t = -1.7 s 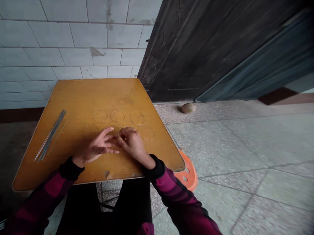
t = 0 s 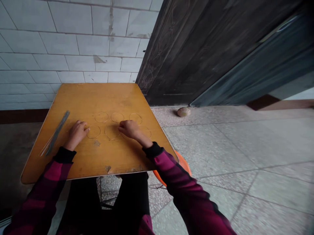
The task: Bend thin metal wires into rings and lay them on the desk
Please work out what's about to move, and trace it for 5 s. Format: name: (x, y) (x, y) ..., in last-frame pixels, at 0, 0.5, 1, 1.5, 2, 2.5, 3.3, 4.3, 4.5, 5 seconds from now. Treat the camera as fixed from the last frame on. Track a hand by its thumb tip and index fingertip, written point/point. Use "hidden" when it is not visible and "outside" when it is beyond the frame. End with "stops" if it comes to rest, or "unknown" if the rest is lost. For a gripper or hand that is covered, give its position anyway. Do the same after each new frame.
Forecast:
thin wire ring: (113, 131) (112, 132) (108, 137) (110, 144) (111, 151) (112, 156) (108, 158) (111, 155) stops
left hand: (88, 128)/(87, 126) (92, 126)/(92, 125) (98, 128)/(100, 130) (102, 136)/(106, 137) (101, 136)/(101, 141) (104, 142)/(107, 146) (108, 147)/(108, 154) (109, 145)/(109, 144) (108, 139)/(117, 148) (109, 138)/(116, 153)
right hand: (121, 128)/(120, 130) (119, 127)/(119, 130) (120, 135)/(115, 132) (120, 149)/(116, 149) (125, 144)/(120, 148) (120, 148)/(117, 155) (111, 150)/(107, 149) (115, 146)/(116, 150) stops

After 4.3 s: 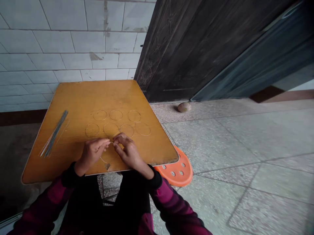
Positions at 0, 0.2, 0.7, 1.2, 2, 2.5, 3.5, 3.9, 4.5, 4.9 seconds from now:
thin wire ring: (109, 153) (111, 151) (110, 151) (110, 146) (111, 146) (112, 144) (113, 139) (111, 128) stops
left hand: (108, 143)/(108, 142) (106, 138)/(115, 146) (107, 136)/(115, 151) (98, 132)/(111, 138) (106, 137)/(112, 142) (102, 134)/(111, 136) (100, 134)/(110, 134) (95, 137)/(95, 133) (90, 139)/(91, 143) (86, 135)/(88, 138)
right hand: (114, 144)/(114, 148) (115, 144)/(115, 148) (115, 144)/(114, 148) (115, 143)/(114, 148) (114, 144)/(114, 149) (115, 140)/(113, 144) (117, 134)/(117, 138) (113, 122)/(116, 124) (129, 138)/(129, 142) (127, 136)/(128, 139)

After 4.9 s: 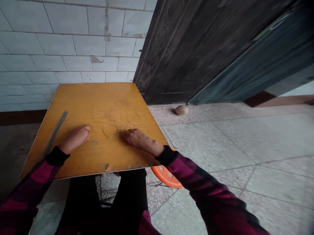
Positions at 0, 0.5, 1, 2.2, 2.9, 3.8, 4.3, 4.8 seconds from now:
thin wire ring: (88, 130) (99, 116) (97, 115) (97, 115) (97, 115) (97, 115) (96, 111) (96, 111)
thin wire ring: (126, 132) (125, 131) (114, 115) (110, 111) stops
thin wire ring: (141, 130) hidden hidden hidden (141, 132) (128, 112) (123, 106) (123, 106)
left hand: (86, 135)/(87, 138) (97, 119)/(98, 121) (96, 121)/(97, 122) (98, 130)/(99, 130) (97, 127)/(100, 126) (97, 129)/(99, 128) (96, 121)/(99, 121) (76, 132)/(78, 128)
right hand: (125, 136)/(127, 140) (127, 133)/(128, 135) (119, 111)/(120, 113) (114, 111)/(116, 112) (144, 134)/(145, 136) (130, 113)/(131, 114) (112, 136)/(115, 137) (114, 126)/(116, 128)

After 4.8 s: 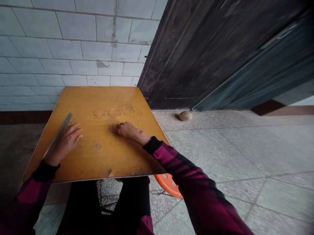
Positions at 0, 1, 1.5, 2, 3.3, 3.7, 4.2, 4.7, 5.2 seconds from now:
thin wire ring: (115, 129) (114, 114) (113, 114) (116, 113) stops
thin wire ring: (115, 129) (114, 114) (113, 114) (116, 113) stops
thin metal wire: hidden hidden hidden (63, 136) (110, 128) (113, 124) (110, 124) (114, 129) (114, 137)
left hand: (81, 134)/(83, 131) (68, 143)/(71, 138) (64, 139)/(65, 134) (65, 135)/(66, 136) (105, 132)/(107, 134) (104, 125)/(106, 124) (100, 124)/(99, 123) (97, 122)/(100, 127) (92, 119)/(98, 132)
right hand: (118, 130)/(120, 132) (122, 112)/(122, 113) (119, 115)/(120, 117) (122, 122)/(123, 124) (115, 125)/(113, 126) (120, 124)/(121, 121) (117, 127)/(118, 122) (129, 117)/(127, 120) (134, 118)/(131, 130)

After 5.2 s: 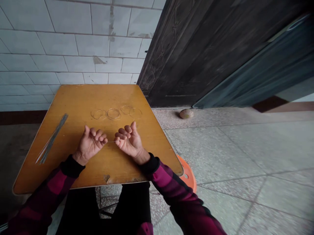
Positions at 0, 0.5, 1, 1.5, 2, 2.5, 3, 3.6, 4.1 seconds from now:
thin metal wire: (111, 142) (110, 145) (109, 148) (110, 148) (110, 149) (110, 150) (110, 150) (110, 150) (111, 152)
left hand: (86, 122)/(94, 136) (97, 126)/(97, 139) (101, 137)/(99, 148) (107, 138)/(102, 149) (109, 140)/(108, 148) (109, 145)/(109, 152) (108, 147)/(109, 152) (109, 149)/(109, 152) (109, 153)/(111, 157)
right hand: (133, 119)/(130, 133) (121, 126)/(124, 140) (121, 135)/(125, 151) (114, 138)/(121, 152) (113, 141)/(122, 152) (111, 145)/(119, 154) (112, 143)/(115, 153) (111, 144)/(114, 150) (111, 150)/(115, 155)

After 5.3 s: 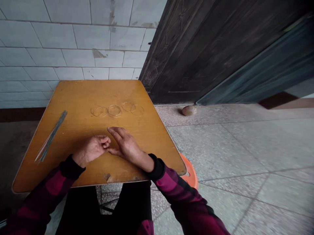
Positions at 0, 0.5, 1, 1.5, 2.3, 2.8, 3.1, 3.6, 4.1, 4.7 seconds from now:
thin metal wire: (110, 141) (110, 136) (106, 132) (111, 139) (112, 135) (112, 135) (112, 134) (109, 128) (108, 133) (108, 138)
left hand: (109, 138)/(105, 143) (106, 134)/(103, 141) (98, 131)/(95, 135) (105, 136)/(102, 142) (104, 132)/(102, 138) (108, 134)/(108, 135) (105, 134)/(105, 132) (103, 130)/(102, 131) (101, 130)/(102, 133) (101, 128)/(102, 133)
right hand: (107, 149)/(105, 129) (107, 147)/(114, 120) (113, 149)/(117, 116) (111, 156)/(109, 124) (116, 145)/(117, 117) (117, 128)/(115, 131) (120, 125)/(117, 128) (118, 127)/(116, 125) (115, 130)/(113, 130) (113, 137)/(111, 138)

